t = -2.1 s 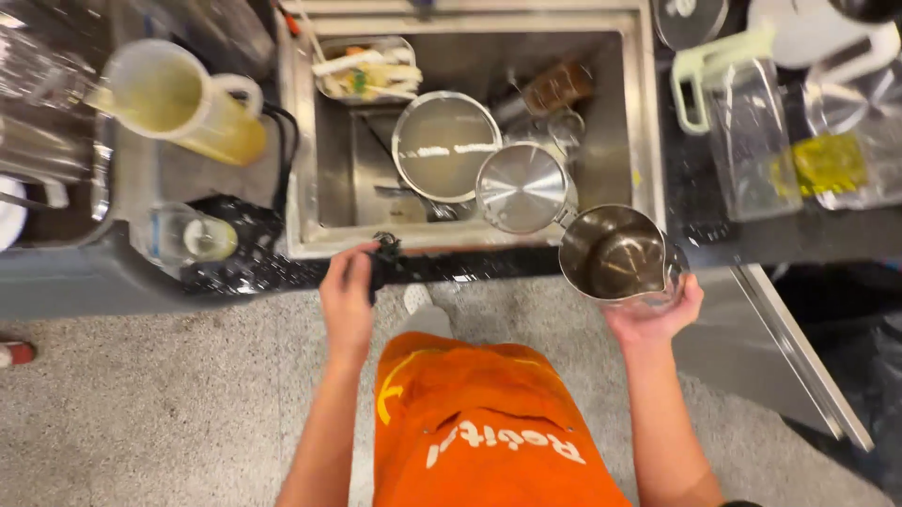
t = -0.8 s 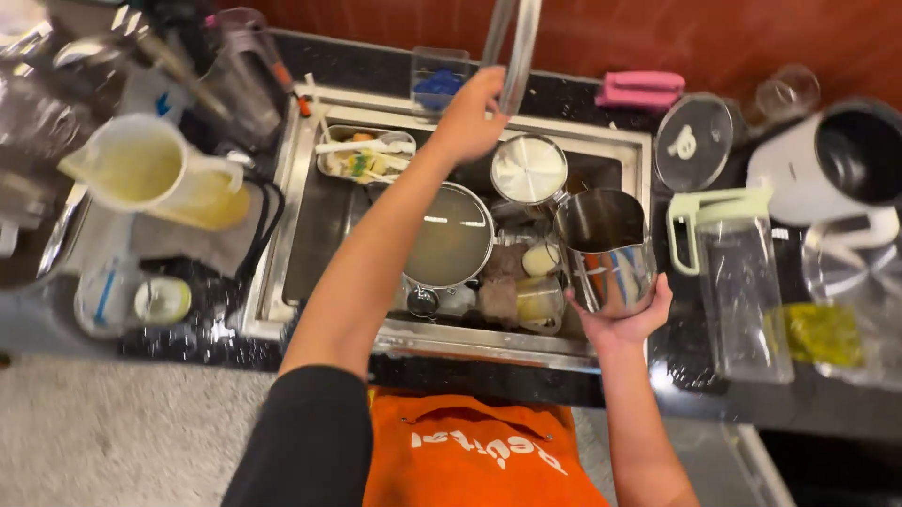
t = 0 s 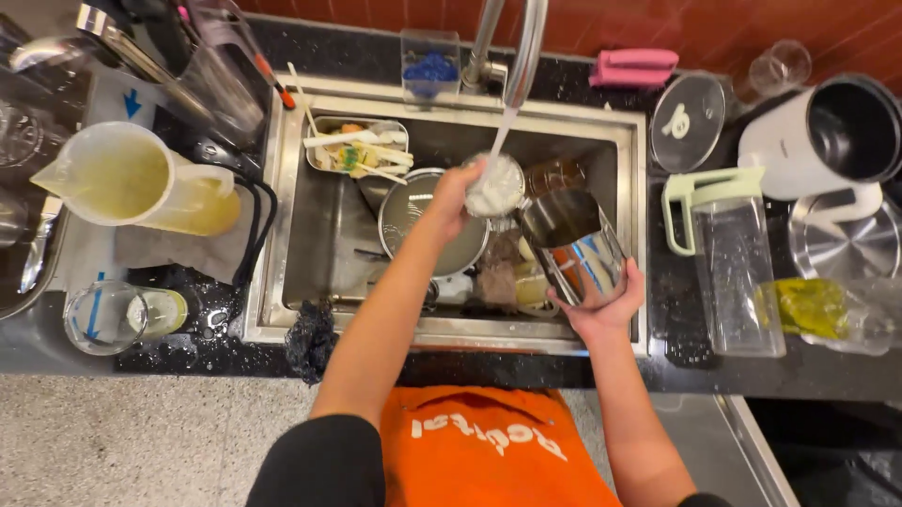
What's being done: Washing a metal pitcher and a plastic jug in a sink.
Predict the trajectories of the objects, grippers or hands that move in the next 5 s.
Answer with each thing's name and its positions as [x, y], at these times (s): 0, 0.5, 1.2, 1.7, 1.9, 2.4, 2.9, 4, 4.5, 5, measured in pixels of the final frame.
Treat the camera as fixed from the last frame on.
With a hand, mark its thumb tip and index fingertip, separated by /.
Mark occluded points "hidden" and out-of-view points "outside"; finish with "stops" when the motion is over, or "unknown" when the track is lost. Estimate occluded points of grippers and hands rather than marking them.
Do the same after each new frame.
steel pitcher with hinged lid: [574, 249] [570, 251] [508, 207] [499, 209] [514, 214] [515, 197] [499, 208] [493, 200] [502, 198] [495, 181]
left hand: [482, 160]/[497, 165] [514, 149]/[536, 133] [471, 161]/[467, 147] [477, 163]/[437, 165] [505, 167]/[458, 168] [417, 124]/[452, 120] [424, 188]/[438, 178] [474, 199]/[456, 204] [475, 210]/[466, 183] [468, 206]/[457, 175]
right hand: [634, 261]/[607, 245] [629, 259]/[596, 243] [553, 194]/[517, 195] [539, 188]/[504, 198] [557, 195]/[519, 205] [558, 201]/[520, 191] [538, 209]/[501, 194] [490, 234]/[494, 226] [515, 218]/[510, 217] [513, 211]/[511, 209]

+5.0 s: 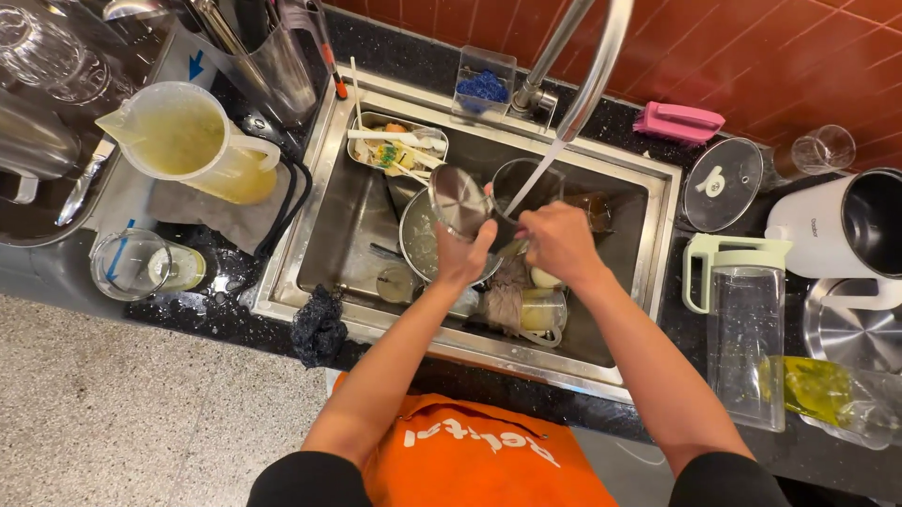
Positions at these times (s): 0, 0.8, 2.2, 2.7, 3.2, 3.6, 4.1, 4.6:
steel pitcher with hinged lid: [521, 204] [515, 219] [487, 230] [530, 205] [500, 260] [444, 259] [431, 269] [432, 275]
left hand: [491, 224]/[485, 192] [489, 235]/[481, 202] [506, 202]/[492, 199] [471, 214]/[480, 197] [516, 177]/[486, 200] [491, 182]/[471, 180] [465, 202]/[460, 188] [475, 228]/[436, 211]
right hand: [533, 236]/[532, 235] [528, 243]/[528, 243] [498, 247]/[498, 240] [517, 236]/[522, 241] [519, 238]/[521, 236] [477, 228]/[473, 237] [476, 228]/[474, 238] [466, 258]/[465, 261]

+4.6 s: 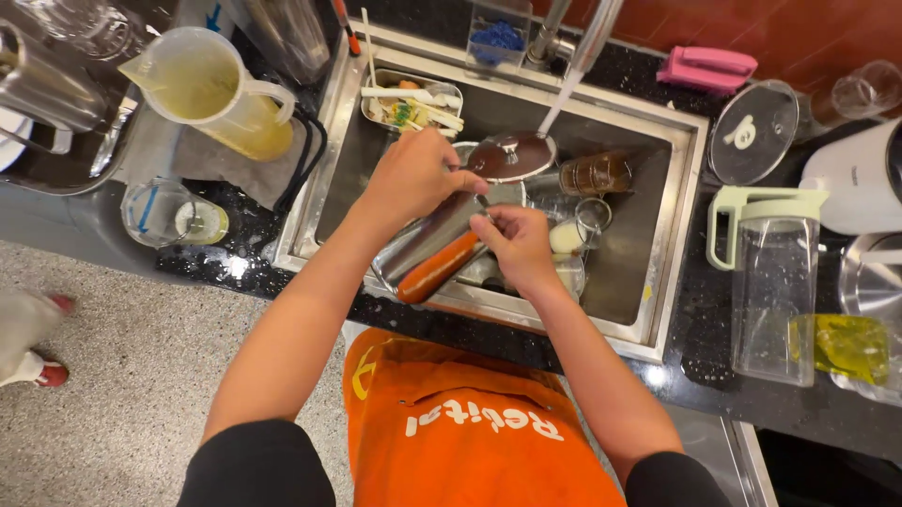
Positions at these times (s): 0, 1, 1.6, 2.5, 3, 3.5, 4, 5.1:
steel pitcher with hinged lid: [440, 239] [435, 228] [453, 212] [218, 390] outside outside outside [57, 432]
metal faucet handle: [564, 49] [564, 49] [572, 47] [609, 49] stops
left hand: [485, 190]/[445, 173] [403, 201]/[380, 180] [409, 190]/[391, 177] [158, 407]/[126, 391] outside outside outside [23, 395]/[43, 365]
right hand: [475, 223]/[474, 227] [579, 162]/[572, 153] [578, 53]/[565, 33] [255, 415]/[230, 289] outside outside outside outside/[132, 379]

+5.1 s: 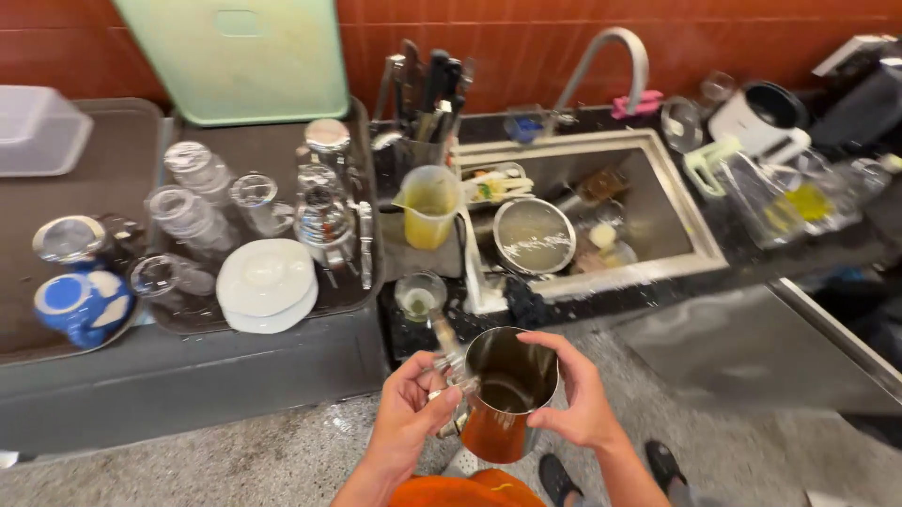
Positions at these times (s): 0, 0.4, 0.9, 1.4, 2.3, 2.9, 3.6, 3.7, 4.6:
steel pitcher with hinged lid: [505, 392] [450, 309] [530, 259] [734, 188] outside outside outside outside outside
left hand: [457, 391]/[451, 371] [401, 360]/[383, 321] [427, 333]/[410, 302] [691, 272]/[694, 230] [875, 163]/[883, 157] outside outside outside outside
right hand: [528, 422]/[525, 338] [468, 350]/[493, 301] [527, 318]/[561, 282] [683, 266]/[716, 232] outside outside outside outside outside

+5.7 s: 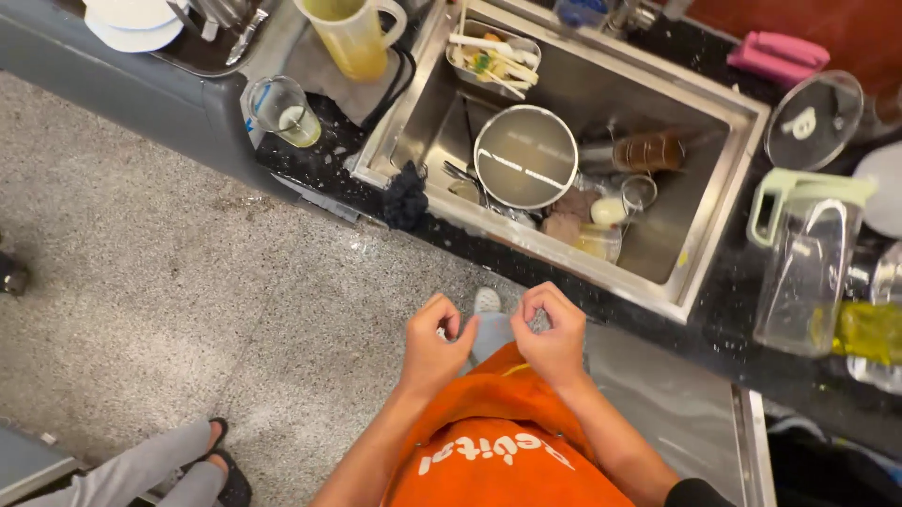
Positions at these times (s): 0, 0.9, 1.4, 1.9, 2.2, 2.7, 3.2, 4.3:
translucent plastic measuring jug: [350, 28] [350, 28] [350, 28] [372, 25] [459, 57] [635, 127] [621, 134] [650, 117]
black scrubbing cloth: [404, 197] [376, 139] [370, 129] [378, 135] [390, 137] [476, 142] stops
metal faucet handle: [643, 17] [643, 17] [643, 17] [643, 17] [643, 17] [643, 17] outside outside
left hand: [479, 323]/[451, 331] [381, 164]/[377, 152] [382, 179]/[386, 127] [386, 174]/[385, 137] [398, 178]/[393, 131] [556, 103]/[550, 90] [717, 4]/outside [648, 141]/[653, 90]
right hand: [515, 311]/[531, 317] [417, 182]/[416, 171] [386, 118]/[387, 101] [377, 31]/[385, 21] [462, 60]/[478, 70] [668, 145]/[687, 154] [661, 153]/[664, 153] [673, 136]/[665, 147]

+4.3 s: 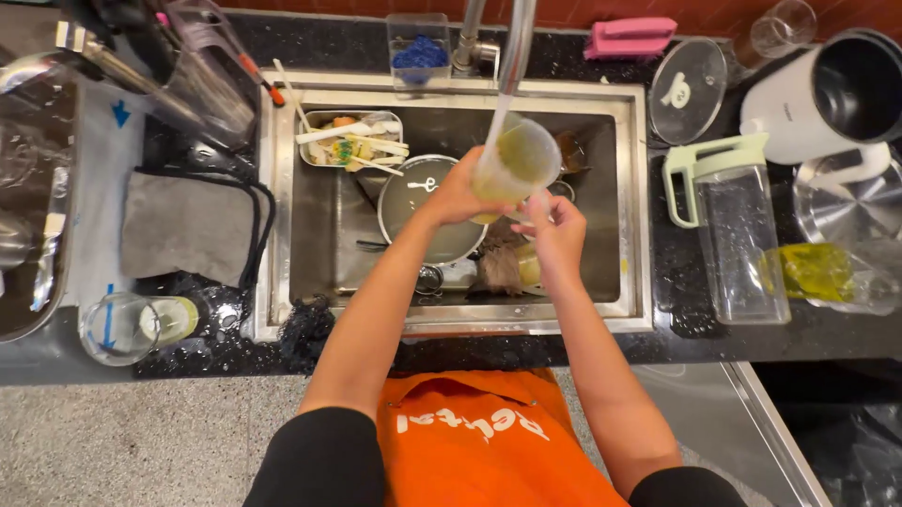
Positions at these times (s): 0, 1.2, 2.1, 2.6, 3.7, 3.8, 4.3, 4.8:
translucent plastic measuring jug: [513, 165] [521, 178] [459, 230] [425, 259] [466, 269] [425, 271] [270, 300] [265, 305]
black scrubbing cloth: [306, 332] [306, 332] [306, 332] [309, 317] [423, 281] [358, 283] [82, 317] [143, 289]
left hand: [509, 210]/[498, 148] [493, 185]/[482, 160] [413, 245]/[411, 229] [345, 328]/[315, 300] [412, 266]/[413, 256] [348, 264]/[349, 256] [142, 310]/[135, 307] [151, 295]/[142, 286]
right hand: [530, 199]/[529, 209] [521, 166]/[513, 162] [451, 238]/[470, 198] [425, 215]/[385, 251] [473, 312]/[456, 228] [439, 313]/[414, 233] [298, 333]/[239, 263] [291, 341]/[234, 269]

